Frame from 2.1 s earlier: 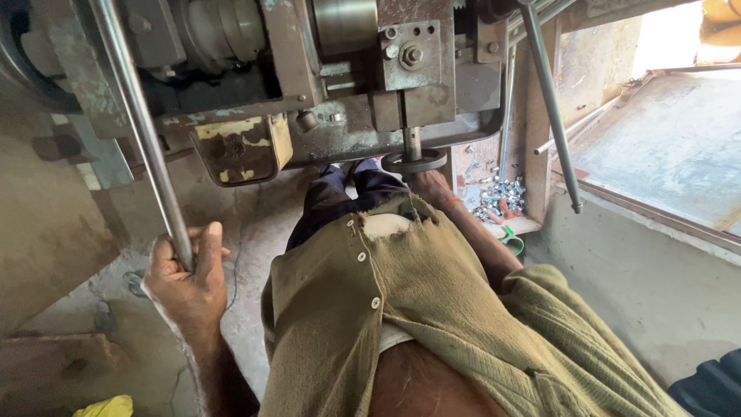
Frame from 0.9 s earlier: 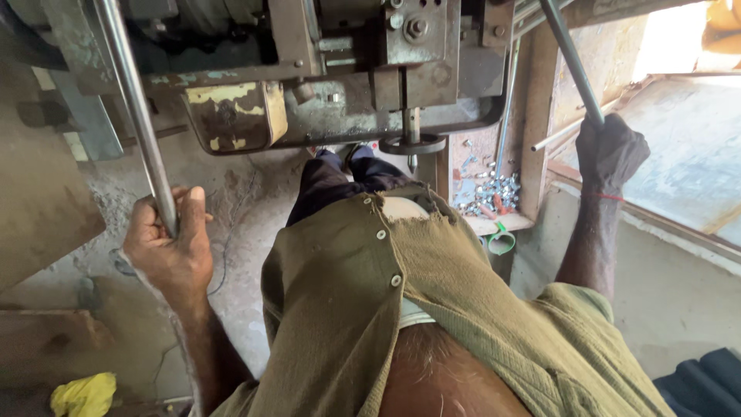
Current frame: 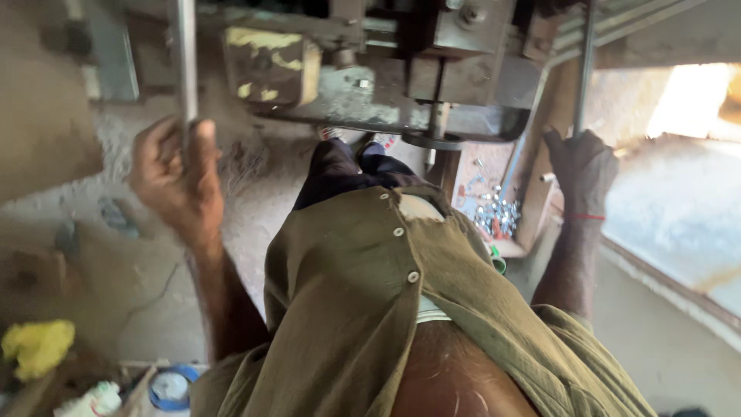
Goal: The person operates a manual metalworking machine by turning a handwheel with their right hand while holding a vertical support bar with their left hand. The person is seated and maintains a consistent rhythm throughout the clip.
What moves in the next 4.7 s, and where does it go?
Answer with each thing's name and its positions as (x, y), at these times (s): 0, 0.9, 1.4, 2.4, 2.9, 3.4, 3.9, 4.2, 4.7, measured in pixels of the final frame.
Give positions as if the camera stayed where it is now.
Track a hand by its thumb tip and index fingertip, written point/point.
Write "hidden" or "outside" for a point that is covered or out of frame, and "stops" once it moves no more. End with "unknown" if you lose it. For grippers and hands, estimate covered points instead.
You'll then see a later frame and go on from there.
long shiny steel lever: (186, 70) (216, 64) (220, 45) (153, 33) (128, 11) (48, 31) (28, 5) outside outside
dark grey lever rod: (586, 75) (597, 52) (586, 65) (558, 88) (546, 120) (537, 131) stops
round metal handwheel: (433, 140) (433, 140) (433, 140) (433, 140) (433, 140) (433, 140) (406, 156) (406, 151) (402, 145)
left hand: (205, 127)/(181, 122) (231, 123)/(221, 124) (255, 148)/(231, 133) (233, 190)/(206, 169) (124, 177)/(97, 169) outside outside outside outside
right hand: (547, 129)/(567, 151) (570, 89)/(566, 110) (567, 92)/(566, 120) (546, 96)/(556, 122) (533, 120)/(543, 145) (493, 132)/(531, 123) (394, 175)/(399, 170) (377, 165)/(378, 160) (417, 178)/(412, 185)

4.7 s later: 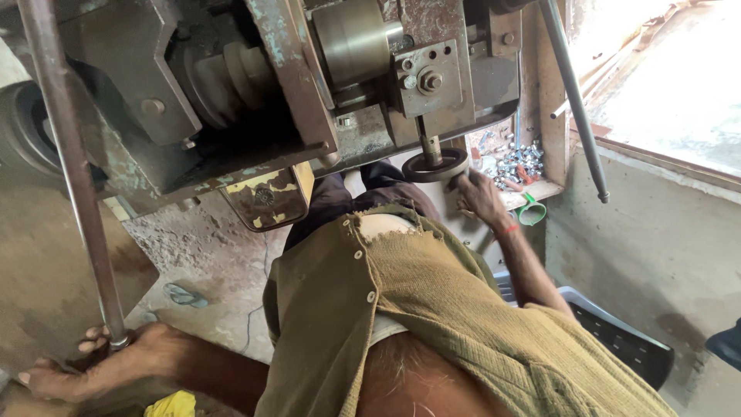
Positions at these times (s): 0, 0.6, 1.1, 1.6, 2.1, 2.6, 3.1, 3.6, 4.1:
left hand: (32, 378)/(38, 354) (35, 391)/(30, 367) (42, 380)/(30, 370) (35, 380)/(47, 358) (34, 382)/(43, 358) (34, 385)/(43, 359) (35, 391)/(41, 359) (32, 389)/(56, 364) (37, 391)/(49, 360)
right hand: (458, 180)/(454, 186) (438, 174)/(429, 175) (445, 185)/(439, 194) (416, 178)/(408, 171) (435, 175)/(420, 193) (470, 173)/(438, 191) (480, 165)/(446, 186) (484, 161)/(455, 187) (477, 163)/(453, 179)

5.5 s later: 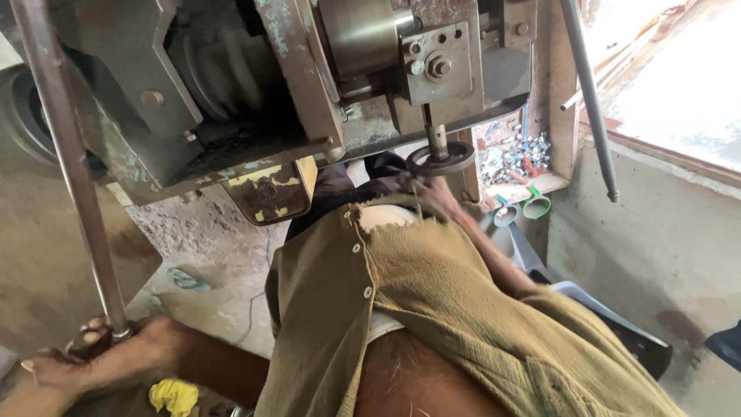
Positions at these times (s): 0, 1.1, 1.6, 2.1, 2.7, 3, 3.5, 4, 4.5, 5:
left hand: (48, 380)/(42, 346) (39, 372)/(42, 344) (41, 378)/(29, 354) (65, 376)/(24, 361) (129, 337)/(29, 369) (54, 377)/(15, 375) (66, 364)/(25, 363) (43, 373)/(32, 351) (71, 365)/(27, 364) (110, 340)/(57, 360)
right hand: (405, 179)/(404, 171) (487, 153)/(451, 167) (463, 165)/(447, 184) (450, 179)/(439, 187) (419, 179)/(412, 181) (413, 177)/(417, 171) (486, 152)/(448, 163) (490, 151)/(458, 161) (433, 163)/(430, 168) (443, 164)/(438, 159)

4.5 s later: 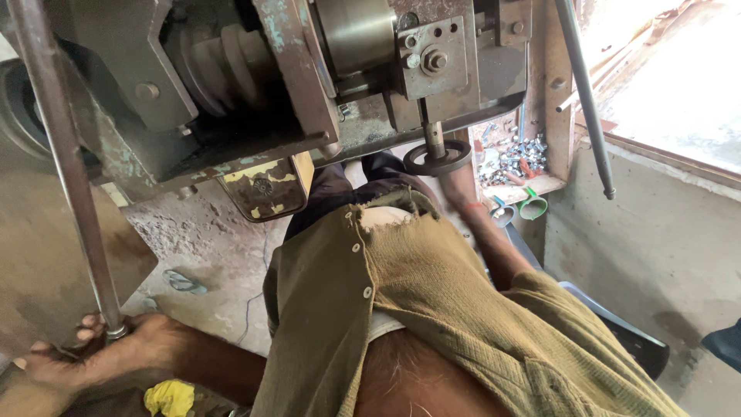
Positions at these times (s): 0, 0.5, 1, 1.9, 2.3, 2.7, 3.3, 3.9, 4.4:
left hand: (69, 361)/(25, 359) (108, 336)/(55, 356) (39, 369)/(28, 347) (35, 372)/(27, 347) (36, 365)/(40, 340) (39, 371)/(25, 348) (82, 359)/(25, 365) (49, 370)/(26, 353) (38, 376)/(37, 341)
right hand: (433, 161)/(429, 166) (443, 162)/(437, 157) (449, 159)/(447, 152) (489, 148)/(455, 171) (439, 167)/(431, 185) (465, 169)/(455, 178) (402, 175)/(406, 171) (459, 157)/(443, 177) (488, 146)/(458, 171)

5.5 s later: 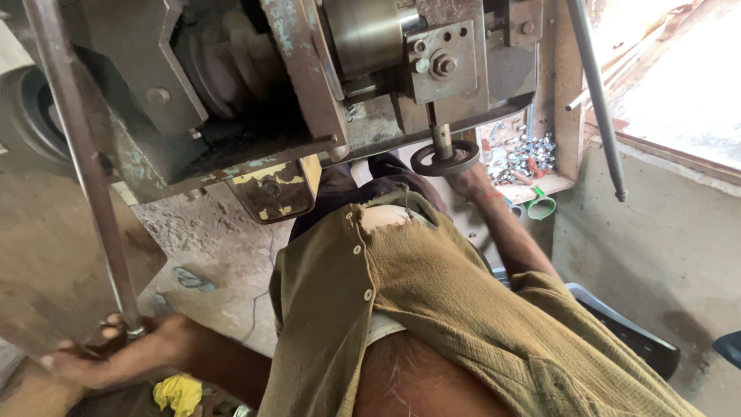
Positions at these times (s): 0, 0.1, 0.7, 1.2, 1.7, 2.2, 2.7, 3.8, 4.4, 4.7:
left hand: (131, 329)/(57, 360) (106, 352)/(18, 387) (85, 352)/(42, 353) (55, 372)/(38, 351) (69, 372)/(40, 357) (77, 348)/(32, 378) (115, 336)/(42, 359) (59, 371)/(44, 352) (75, 365)/(44, 350) (66, 373)/(20, 370)
right hand: (434, 165)/(431, 165) (412, 168)/(411, 171) (449, 167)/(444, 187) (490, 148)/(458, 171) (408, 169)/(409, 166) (419, 176)/(416, 174) (441, 185)/(435, 189) (492, 150)/(464, 158) (464, 170)/(456, 176) (420, 173)/(418, 176)

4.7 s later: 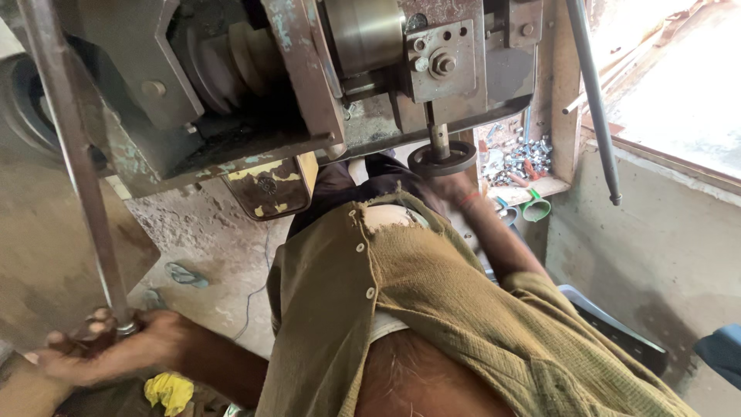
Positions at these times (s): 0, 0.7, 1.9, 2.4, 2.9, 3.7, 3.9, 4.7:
left hand: (63, 367)/(16, 364) (41, 368)/(39, 343) (44, 367)/(51, 336) (58, 371)/(39, 341) (59, 358)/(24, 362) (43, 364)/(44, 334) (42, 363)/(52, 335) (52, 358)/(41, 347)
right hand: (420, 169)/(418, 172) (425, 165)/(422, 163) (410, 163)/(410, 166) (419, 163)/(419, 160) (456, 176)/(452, 167) (494, 147)/(462, 151) (494, 145)/(458, 166) (419, 181)/(414, 176)

